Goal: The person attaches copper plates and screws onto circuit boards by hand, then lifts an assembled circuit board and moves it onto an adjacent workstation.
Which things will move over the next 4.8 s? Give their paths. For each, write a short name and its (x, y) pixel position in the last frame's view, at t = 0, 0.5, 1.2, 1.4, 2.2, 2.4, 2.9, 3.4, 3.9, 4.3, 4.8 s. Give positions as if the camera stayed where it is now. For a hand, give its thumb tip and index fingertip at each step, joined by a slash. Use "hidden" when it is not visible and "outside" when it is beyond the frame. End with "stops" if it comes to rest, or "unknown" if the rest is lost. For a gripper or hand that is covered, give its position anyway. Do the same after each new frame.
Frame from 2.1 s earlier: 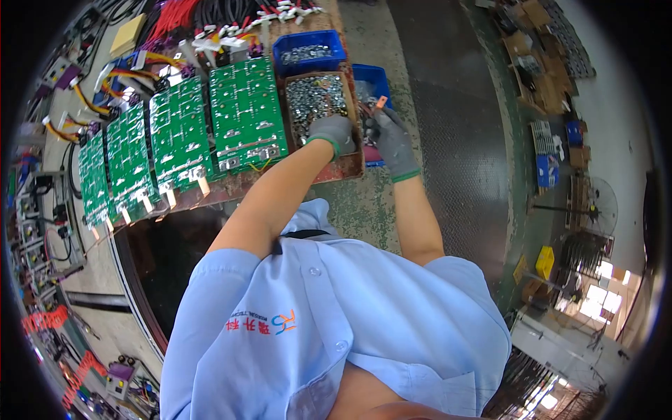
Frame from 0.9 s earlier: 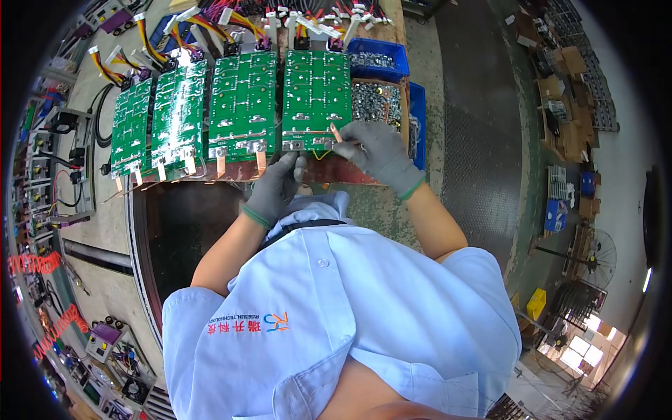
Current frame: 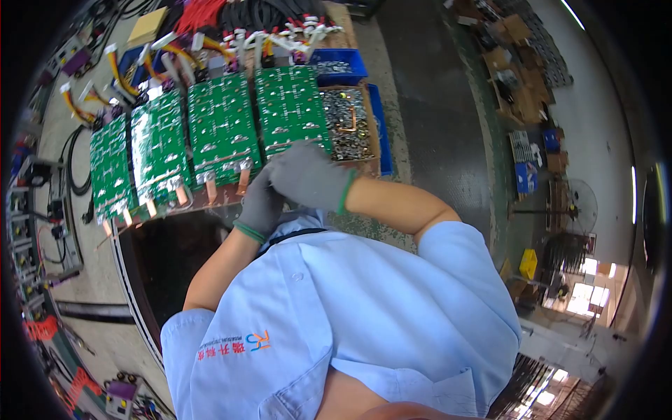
left hand: (278, 168)/(290, 159) (282, 180)/(280, 165) (284, 181)/(290, 164) (286, 181)/(287, 166) (286, 178)/(283, 160) (287, 178)/(283, 158) (285, 176)/(281, 157) (278, 166)/(281, 162) (285, 184)/(283, 166) (287, 184)/(286, 170) (284, 182)/(284, 172)
right hand: (296, 181)/(291, 173) (369, 137)/(371, 132) (331, 139)/(334, 133) (294, 159)/(292, 153) (307, 143)/(301, 136) (338, 104)/(336, 97) (340, 110)/(340, 103) (290, 153)/(279, 145) (287, 160)/(281, 154) (288, 160)/(286, 153) (279, 161)/(287, 150)

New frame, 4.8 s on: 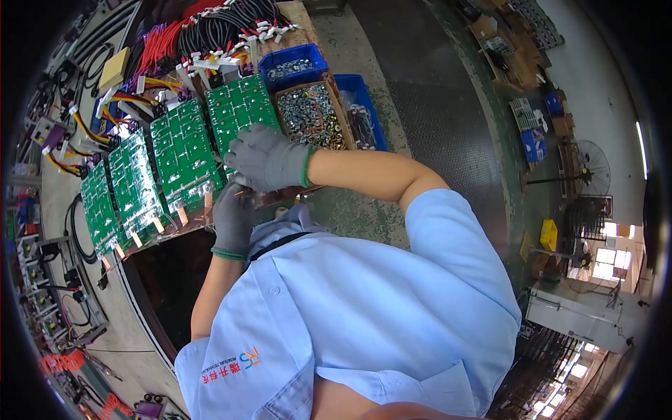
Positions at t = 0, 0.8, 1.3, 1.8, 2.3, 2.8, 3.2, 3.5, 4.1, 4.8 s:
left hand: (250, 197)/(248, 187) (251, 196)/(246, 191) (293, 208)/(293, 198) (337, 150)/(334, 143) (333, 142)/(330, 134) (330, 146)/(326, 137) (335, 146)/(332, 140) (337, 147)/(337, 140) (346, 150)/(340, 146) (274, 164)/(282, 162)
right hand: (234, 179)/(242, 165) (233, 177)/(242, 168) (293, 114)/(294, 106) (310, 115)/(306, 108) (326, 106)/(321, 101) (329, 111)/(321, 110) (332, 114)/(326, 112) (330, 118)/(323, 114) (328, 117)/(322, 115) (321, 125)/(315, 120)

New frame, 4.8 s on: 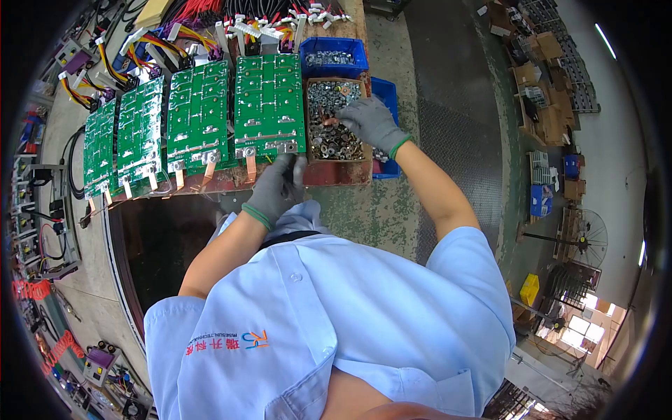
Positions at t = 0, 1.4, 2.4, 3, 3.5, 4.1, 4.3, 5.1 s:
bent copper plate: (331, 122) (301, 155) (292, 160) stops
left hand: (287, 151)/(297, 151) (281, 152)/(291, 151) (288, 151)/(292, 149) (290, 159)/(293, 151) (295, 173)/(296, 158) (284, 151)/(293, 146) (292, 162)/(296, 146) (288, 154)/(297, 146)
right hand: (346, 125)/(342, 118) (327, 161)/(324, 149) (349, 142)/(349, 135) (312, 143)/(310, 135) (304, 158)/(297, 149) (338, 112)/(335, 101) (336, 113)/(335, 104) (337, 106)/(334, 97)

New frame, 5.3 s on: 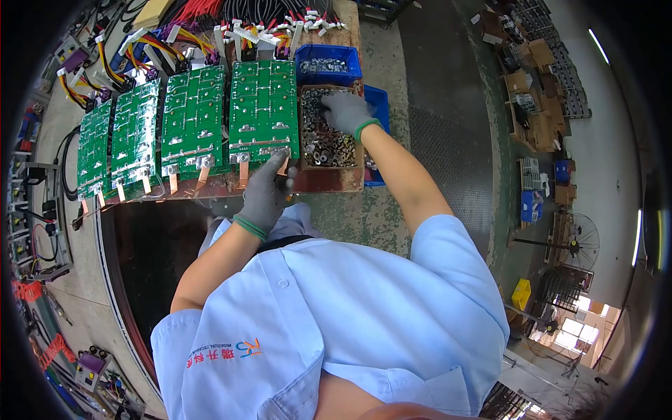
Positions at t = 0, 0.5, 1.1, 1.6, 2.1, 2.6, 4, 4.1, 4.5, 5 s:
left hand: (278, 155)/(288, 152) (286, 164)/(291, 157) (282, 164)/(293, 160) (287, 169)/(294, 164) (282, 160)/(292, 161) (278, 156)/(287, 157) (292, 178)/(293, 166) stops
right hand: (328, 113)/(327, 104) (302, 157)/(298, 148) (291, 150)/(289, 146) (291, 157)/(285, 148) (289, 155)/(284, 148) (293, 153)/(283, 147) (289, 159)/(286, 150) (285, 159)/(283, 148) (276, 156)/(289, 143) (274, 155)/(288, 143)

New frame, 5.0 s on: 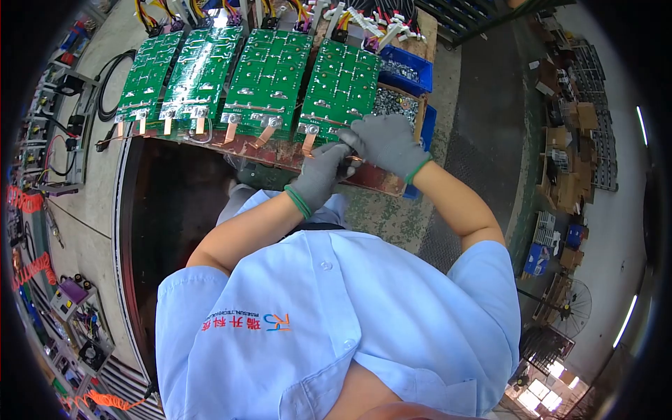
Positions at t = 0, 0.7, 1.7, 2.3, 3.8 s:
green circuit board with wires and copper tabs: (148, 77) (148, 77) (144, 82) (148, 75) (113, 353)
left hand: (351, 168)/(354, 153) (346, 148)/(356, 151) (107, 125)/(120, 117) (107, 111)/(120, 106) (122, 370)/(122, 364)
right hand: (346, 138)/(359, 131) (348, 144)/(359, 136) (142, 70)/(153, 69) (147, 55)/(147, 59) (102, 345)/(101, 338)

